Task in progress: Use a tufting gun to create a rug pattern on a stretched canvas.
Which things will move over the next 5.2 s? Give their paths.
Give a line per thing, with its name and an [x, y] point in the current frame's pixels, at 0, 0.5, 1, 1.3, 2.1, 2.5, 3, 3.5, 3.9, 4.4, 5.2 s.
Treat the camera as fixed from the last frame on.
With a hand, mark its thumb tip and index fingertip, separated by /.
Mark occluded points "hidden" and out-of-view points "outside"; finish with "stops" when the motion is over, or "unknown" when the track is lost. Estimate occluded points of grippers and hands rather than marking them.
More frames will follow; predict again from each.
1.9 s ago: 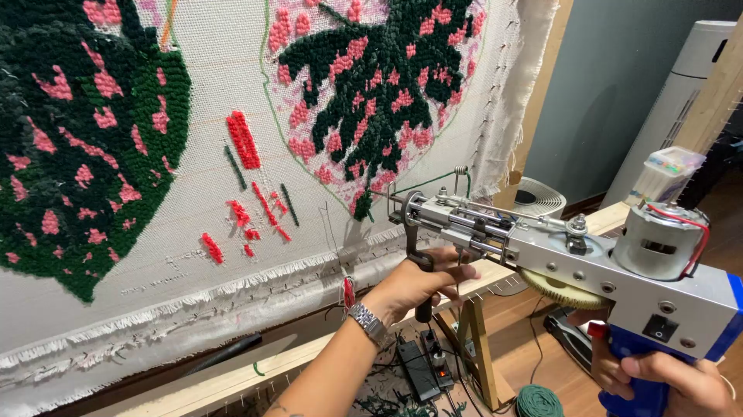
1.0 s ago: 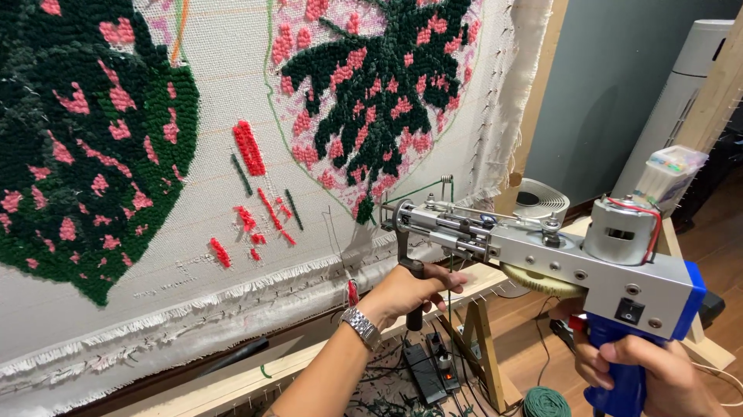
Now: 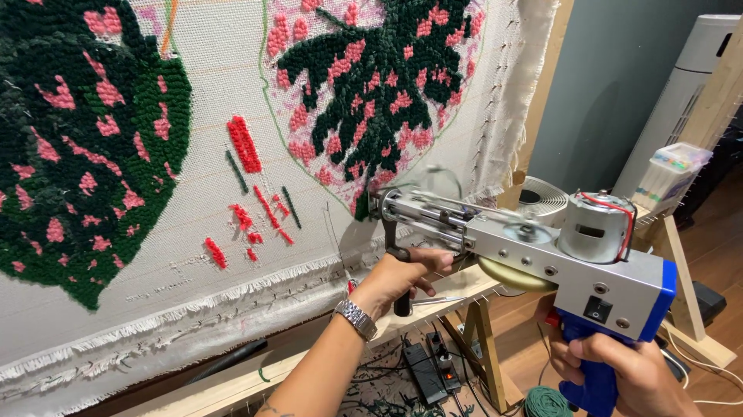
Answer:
silver and blue tufting gun: [536, 255] [567, 263] [613, 267] [621, 262] [611, 258] [600, 262] [579, 265] [560, 270] [560, 268] [528, 263] [522, 259]
left hand: [447, 258]/[449, 258] [454, 270]/[460, 265] [477, 259]/[489, 264] [473, 270]/[489, 261] [406, 235]/[416, 234] [400, 227]/[410, 227] [461, 280]/[473, 264] [456, 292]/[456, 302] [465, 291]/[465, 287] [444, 264]/[439, 264] [432, 258]/[428, 248]
right hand: [581, 342]/[563, 324] [618, 352]/[592, 311] [663, 368]/[614, 326] [661, 362]/[616, 324] [674, 361]/[623, 325] [658, 356]/[613, 328] [635, 358]/[606, 332] [619, 360]/[584, 328] [613, 358]/[576, 327] [574, 351]/[544, 319] [564, 347]/[536, 315]

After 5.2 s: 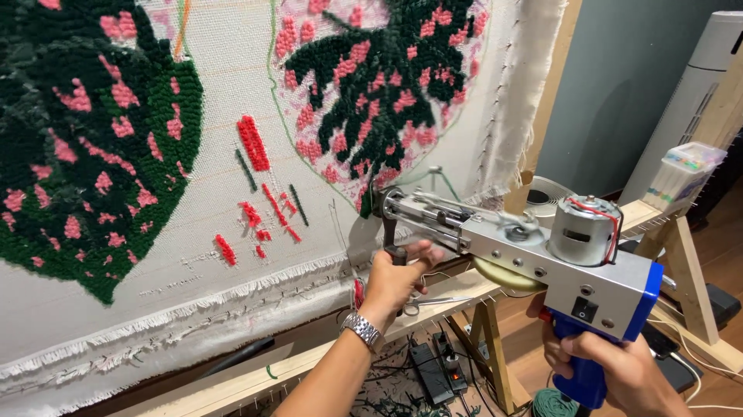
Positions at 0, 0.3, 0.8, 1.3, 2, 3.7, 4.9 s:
silver and blue tufting gun: [528, 257] [542, 257] [606, 272] [604, 273] [639, 259] [669, 266] [654, 263]
left hand: [437, 256]/[434, 246] [446, 252]/[439, 243] [479, 275]/[494, 265] [477, 278]/[500, 263] [491, 277]/[507, 277] [513, 285]/[533, 281] [513, 289]/[527, 281]
right hand: [569, 345]/[542, 314] [589, 350]/[557, 312] unknown

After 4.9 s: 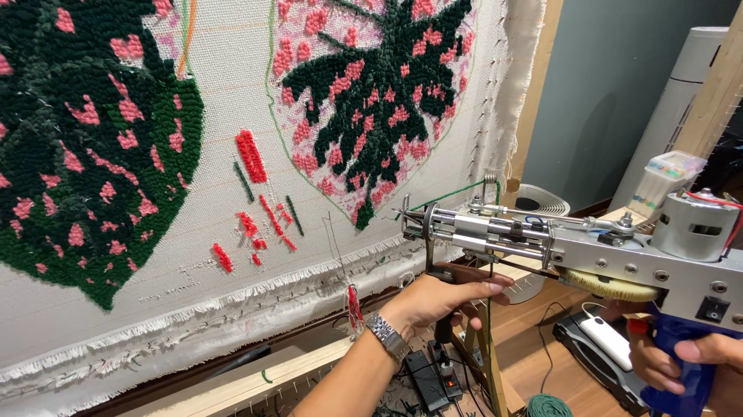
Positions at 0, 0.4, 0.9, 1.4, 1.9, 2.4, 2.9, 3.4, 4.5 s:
silver and blue tufting gun: [627, 264] [627, 264] [583, 258] [564, 264] [551, 262] [520, 262] [526, 261] [558, 266] [582, 266]
left hand: [494, 290]/[508, 283] [485, 288]/[507, 284] [466, 281]/[480, 281] [463, 271]/[469, 278] [454, 268]/[460, 275] [435, 258]/[434, 262] [435, 252]/[438, 252] [441, 272]/[448, 260] [463, 275]/[479, 274]
right hand: [678, 348]/[622, 319] [677, 344]/[617, 315] [642, 345]/[591, 316] [619, 349]/[584, 321] [605, 345]/[575, 321] [566, 344]/[538, 318] [573, 347]/[543, 317] [616, 356]/[577, 319] [634, 343]/[603, 328]

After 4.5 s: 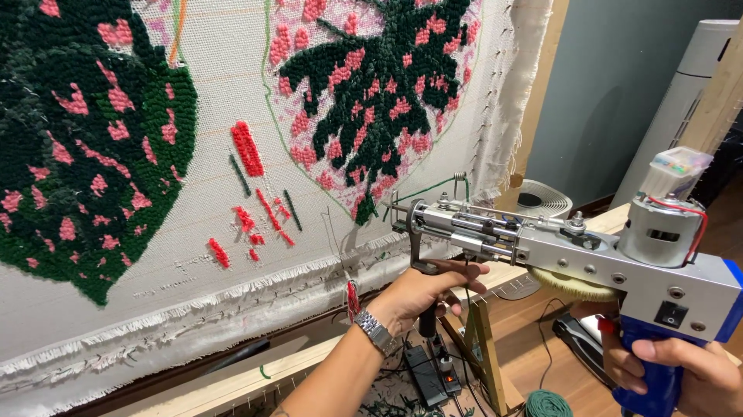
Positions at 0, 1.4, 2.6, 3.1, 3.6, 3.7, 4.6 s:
silver and blue tufting gun: [590, 264] [523, 260] [610, 260] [639, 240] [638, 244] [642, 240] [649, 238]
left hand: [469, 272]/[484, 272] [437, 254]/[446, 259] [471, 266]/[483, 260] [494, 264]/[500, 267] [434, 236]/[450, 231] [390, 221]/[408, 222] [378, 215]/[367, 207]
right hand: [642, 342]/[609, 327] [568, 344]/[537, 318] [674, 355]/[619, 319] [692, 344]/[623, 302] [697, 346]/[624, 301] [699, 341]/[628, 299] [709, 344]/[635, 297]

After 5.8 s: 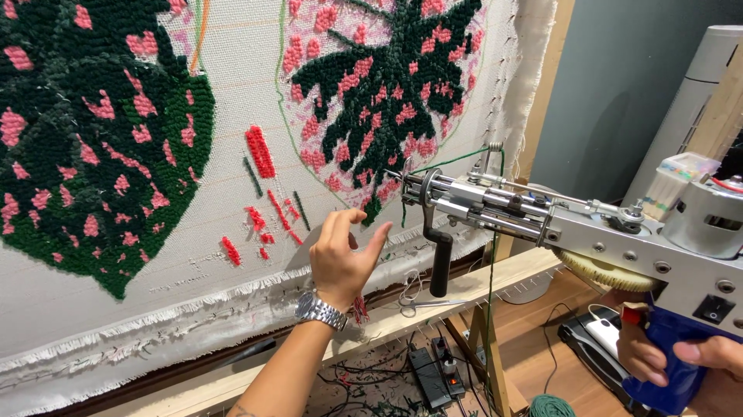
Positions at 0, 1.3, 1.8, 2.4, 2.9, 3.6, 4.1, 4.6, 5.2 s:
silver and blue tufting gun: [625, 250] [573, 230] [573, 221] [607, 220] [614, 236] [604, 242] [598, 235] [586, 245] [586, 245]
left hand: [387, 226]/[365, 218] [442, 269]/[450, 244] [438, 255]/[452, 253] [400, 222]/[374, 200] [403, 215]/[403, 205] [417, 226]/[399, 230] [460, 264]/[430, 249] [459, 268]/[471, 257] [463, 278]/[459, 286]
right hand: [681, 348]/[617, 304] [646, 311]/[577, 282] [634, 286]/[575, 265] [675, 295]/[601, 263] [671, 301]/[600, 274] [660, 308]/[606, 278] [657, 305]/[602, 278] [654, 311]/[598, 276] [650, 309]/[591, 277]

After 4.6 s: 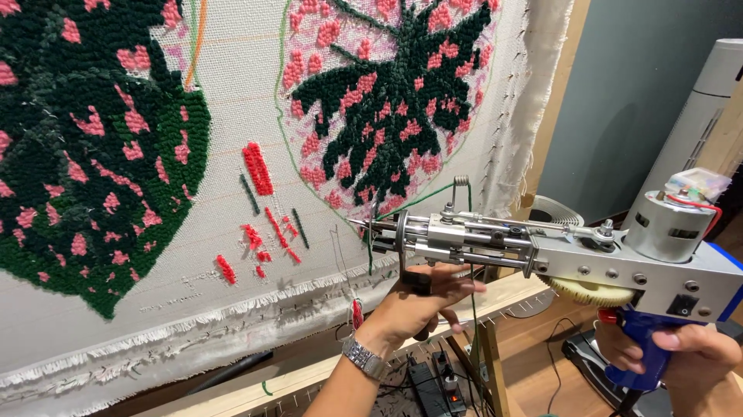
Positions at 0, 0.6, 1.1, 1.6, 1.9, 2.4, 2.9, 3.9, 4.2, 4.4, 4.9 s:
silver and blue tufting gun: [598, 266] [597, 265] [603, 257] [602, 259] [599, 255] [601, 266] [571, 280] [548, 273] [529, 275] [523, 280] [524, 267]
left hand: [463, 289]/[476, 277] [467, 299]/[463, 307] [456, 302]/[472, 302] [470, 289]/[479, 288] [473, 288]/[478, 293] [470, 287]/[480, 288] [465, 293]/[452, 293] [453, 290]/[445, 290] [446, 281]/[443, 282] [444, 276]/[438, 287] [431, 276]/[433, 282]
right hand: [671, 337]/[610, 297] [666, 334]/[602, 296] [673, 328]/[620, 301] [671, 321]/[595, 295] [649, 322]/[594, 308] [657, 341]/[597, 317] [621, 352]/[588, 329] [599, 344]/[573, 328] [576, 349]/[555, 328] [564, 354]/[547, 330] [548, 339]/[542, 333]

